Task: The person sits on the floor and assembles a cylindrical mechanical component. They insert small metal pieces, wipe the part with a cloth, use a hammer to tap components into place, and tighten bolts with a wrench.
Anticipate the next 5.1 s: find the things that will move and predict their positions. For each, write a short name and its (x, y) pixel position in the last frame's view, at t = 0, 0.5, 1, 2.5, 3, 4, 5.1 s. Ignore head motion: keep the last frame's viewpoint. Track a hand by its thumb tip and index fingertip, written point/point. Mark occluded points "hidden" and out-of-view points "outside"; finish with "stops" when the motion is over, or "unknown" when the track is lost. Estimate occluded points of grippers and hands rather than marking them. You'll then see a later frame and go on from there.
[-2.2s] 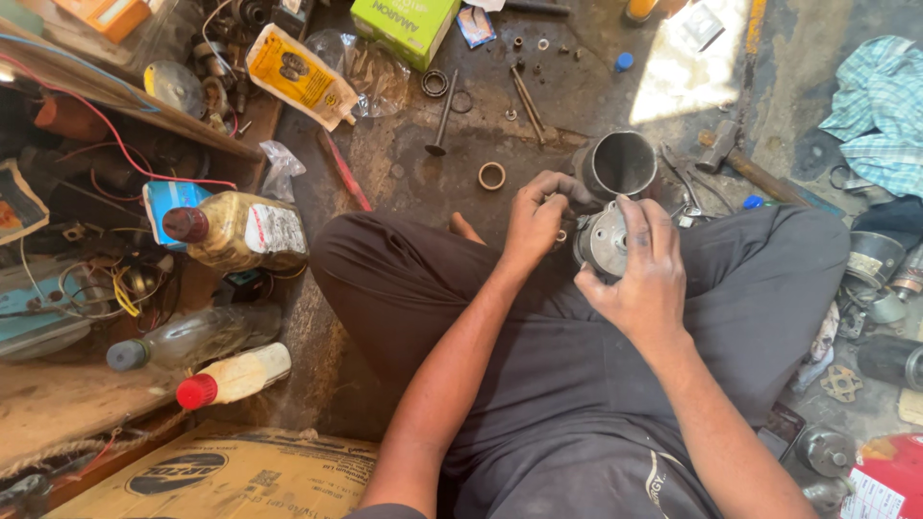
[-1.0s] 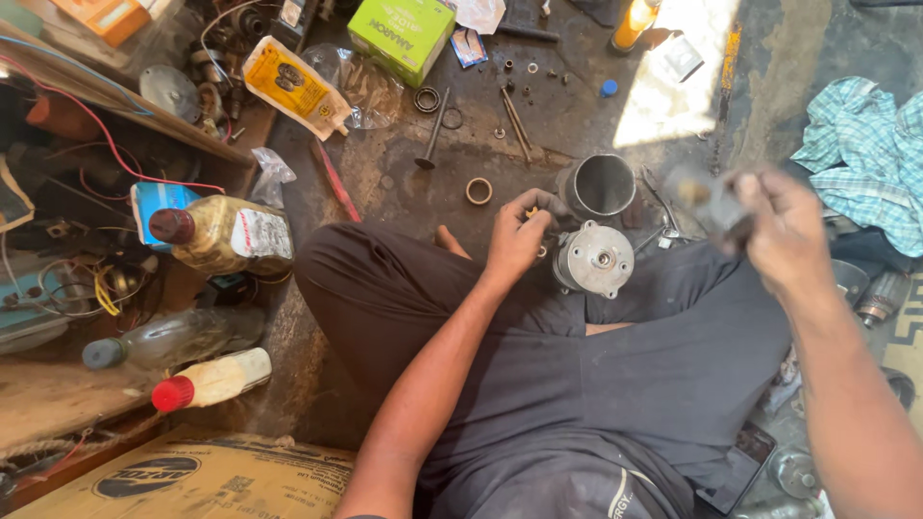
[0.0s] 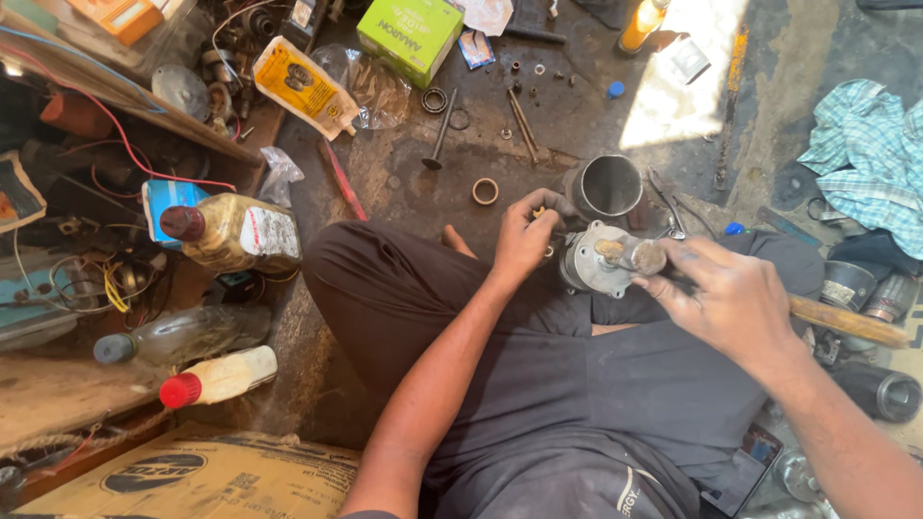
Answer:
hammer with wooden handle: (736, 291) (726, 289) (726, 289) (722, 289) (719, 286) (791, 233) (752, 203)
right hand: (644, 281)/(668, 252) (645, 280)/(667, 253) (648, 278)/(674, 259) (649, 270)/(675, 240) (644, 263)/(671, 234) (715, 223)/(734, 201) (578, 283)/(605, 203)

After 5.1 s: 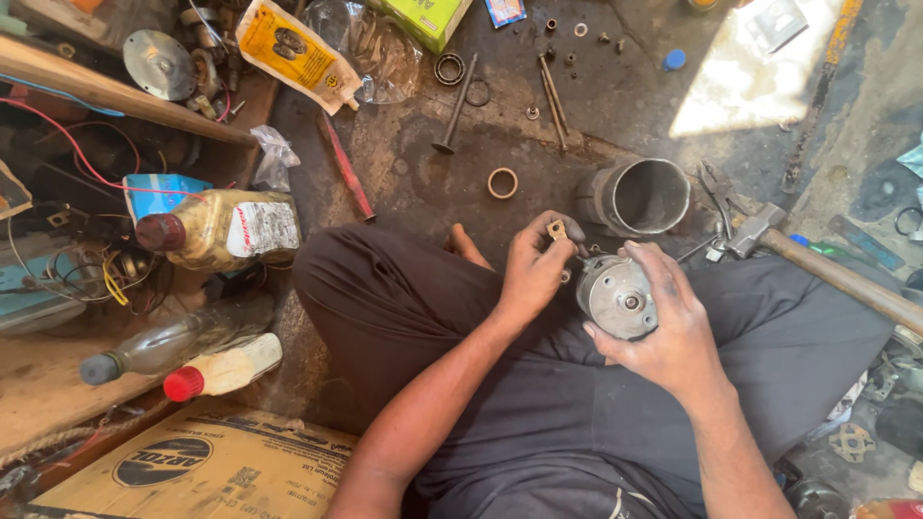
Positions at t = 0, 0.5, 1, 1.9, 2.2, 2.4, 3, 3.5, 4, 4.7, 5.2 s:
hammer with wooden handle: (822, 268) (850, 287) (872, 326) (769, 426) (770, 424) (773, 428) (766, 431) (761, 443) (759, 435) (779, 413) (855, 243)
left hand: (564, 242)/(575, 237) (621, 358)/(621, 247) (624, 351)/(632, 252) (620, 354)/(629, 255) (620, 354)/(629, 253) (618, 354)/(628, 255) (613, 354)/(625, 255) (613, 352)/(625, 254) (613, 351)/(623, 251) (610, 348)/(622, 246) (594, 335)/(621, 246)
right hand: (588, 327)/(629, 242) (768, 257)/(801, 243) (811, 309)/(839, 308) (695, 354)/(722, 324) (696, 351)/(725, 322) (696, 349)/(724, 321) (692, 346)/(721, 316) (689, 350)/(717, 322) (690, 349)/(718, 322) (717, 326)/(749, 305) (809, 227)/(811, 198)

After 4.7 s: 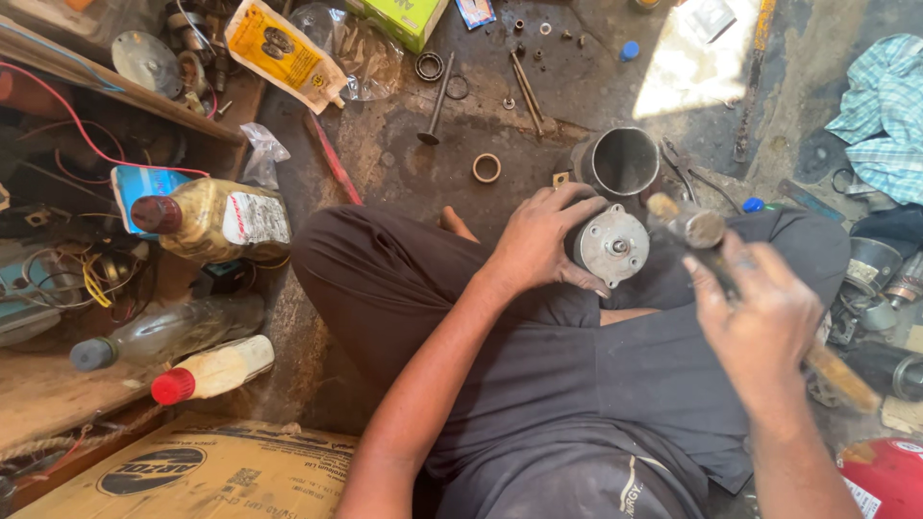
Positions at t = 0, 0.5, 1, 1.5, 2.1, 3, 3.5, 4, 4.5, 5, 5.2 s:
hammer with wooden handle: (754, 298) (802, 191) stops
small metal bolt: (581, 39) (581, 39) (581, 39) (581, 39) (565, 27) (668, 239) (644, 257) (637, 262) (638, 264) (630, 260) (641, 256)
left hand: (600, 295)/(602, 198) (584, 285)/(601, 197) (584, 281)/(595, 209) (588, 285)/(593, 212) (595, 287)/(600, 208) (591, 290)/(595, 212) (593, 290)/(599, 214) stops
right hand: (694, 259)/(719, 236) (764, 187)/(763, 160) (673, 212)/(668, 193) (667, 213)/(661, 199) (570, 50)/(556, 33) (672, 256)/(671, 237) (643, 275)/(642, 258) (634, 278)/(645, 266) (632, 276)/(649, 266) (631, 277)/(646, 266) (672, 251)/(674, 249)

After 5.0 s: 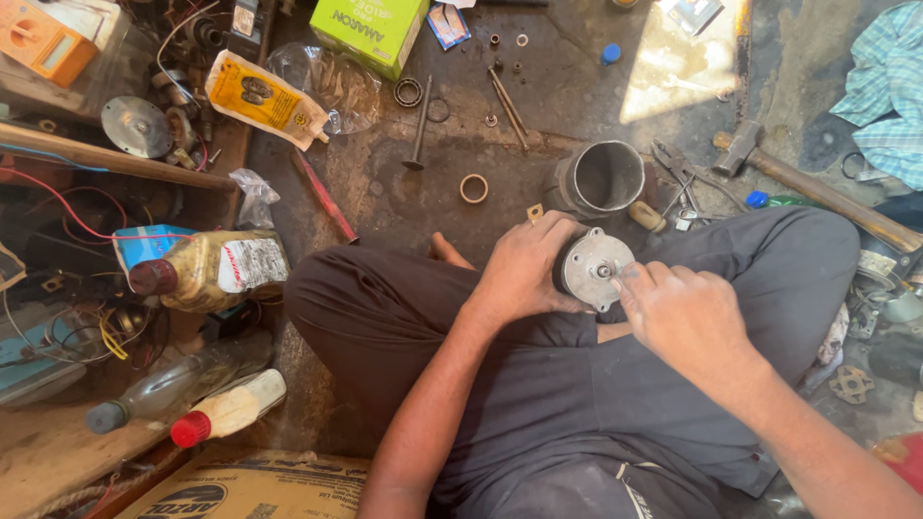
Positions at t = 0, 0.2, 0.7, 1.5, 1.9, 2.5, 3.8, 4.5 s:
small metal bolt: hidden hidden (621, 257) (571, 267) (579, 283) (581, 287) (589, 270) (590, 269)
left hand: (587, 311)/(585, 232) (588, 317)/(593, 220) (587, 318)/(597, 222) (592, 308)/(594, 218) (592, 313)/(598, 218) stops
right hand: (624, 294)/(639, 281) (665, 265)/(669, 261) (640, 248)/(644, 229) (585, 276)/(577, 257) (584, 274)/(589, 259) (574, 267)/(594, 249) (584, 263)/(589, 240) (594, 272)/(590, 239)

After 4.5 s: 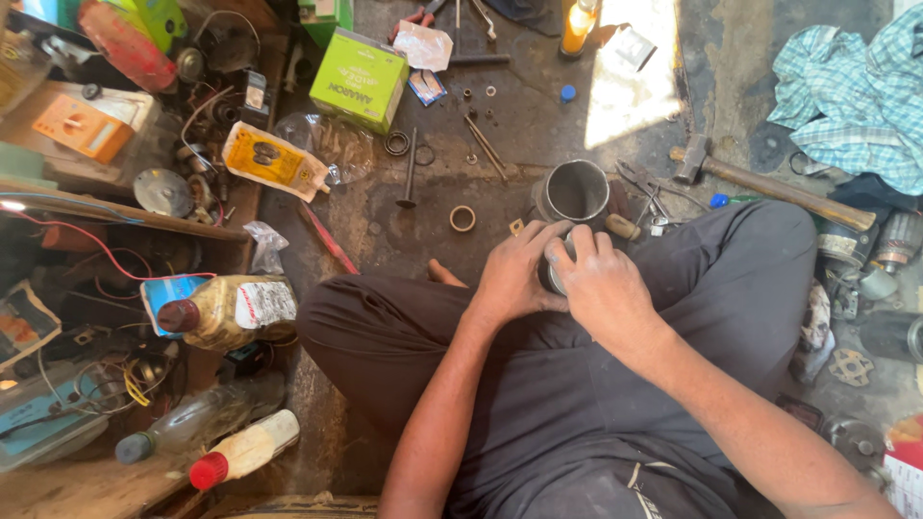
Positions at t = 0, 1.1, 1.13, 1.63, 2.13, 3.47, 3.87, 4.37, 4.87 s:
cylindrical starter motor with silver end cap: (565, 264) (574, 265) (574, 266) (572, 267) (578, 275) (584, 286) (586, 279) stops
T-handle socket wrench: hidden hidden hidden hidden hidden (775, 252) (711, 274) (690, 225) (675, 234)
small metal bolt: hidden (602, 274) (602, 275) (599, 273) hidden (608, 293) stops
small metal bolt: (552, 255) (558, 258) (558, 259) (556, 259) hidden (564, 276) (563, 281) (551, 277) (553, 277)
left hand: (569, 304)/(567, 222) (577, 310)/(566, 221) (577, 309)/(566, 221) (578, 310)/(568, 223) (588, 320)/(580, 229) (554, 293)/(571, 261) (564, 293)/(570, 263) (586, 316)/(573, 227) (589, 324)/(583, 233)
right hand: (570, 275)/(561, 246) (602, 285)/(607, 270) (602, 283)/(607, 269) (600, 285)/(611, 274) (487, 78)/(493, 66) outside (865, 320)/(756, 260) (754, 214)/(707, 184) (662, 247)/(689, 215)

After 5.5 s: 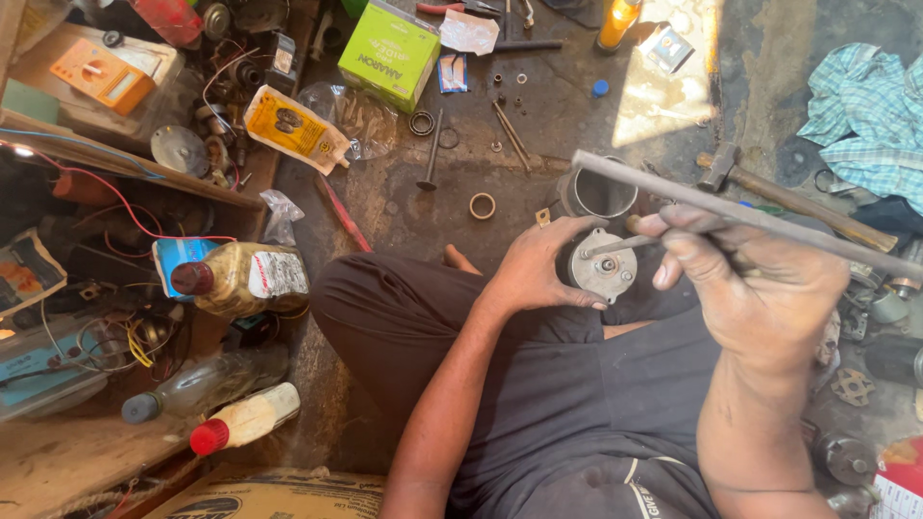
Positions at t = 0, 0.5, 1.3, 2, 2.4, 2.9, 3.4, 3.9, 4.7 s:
T-handle socket wrench: (692, 228) (704, 218) (717, 257) (800, 226) (753, 268) (754, 272) (780, 252) (762, 292) (789, 289)
small metal bolt: (626, 275) (627, 274) (627, 271) (627, 268) (637, 272) (643, 269) (668, 270) (655, 272) (672, 270)
small metal bolt: (584, 254) (590, 255) (618, 264) (580, 256) stops
right hand: (677, 237)/(680, 221) (756, 221)/(714, 199) (685, 296)/(675, 299) outside/(920, 267) outside/(864, 296) outside/(922, 303) (719, 284)/(734, 256) (804, 273)/(760, 275) (909, 312)/(826, 287)

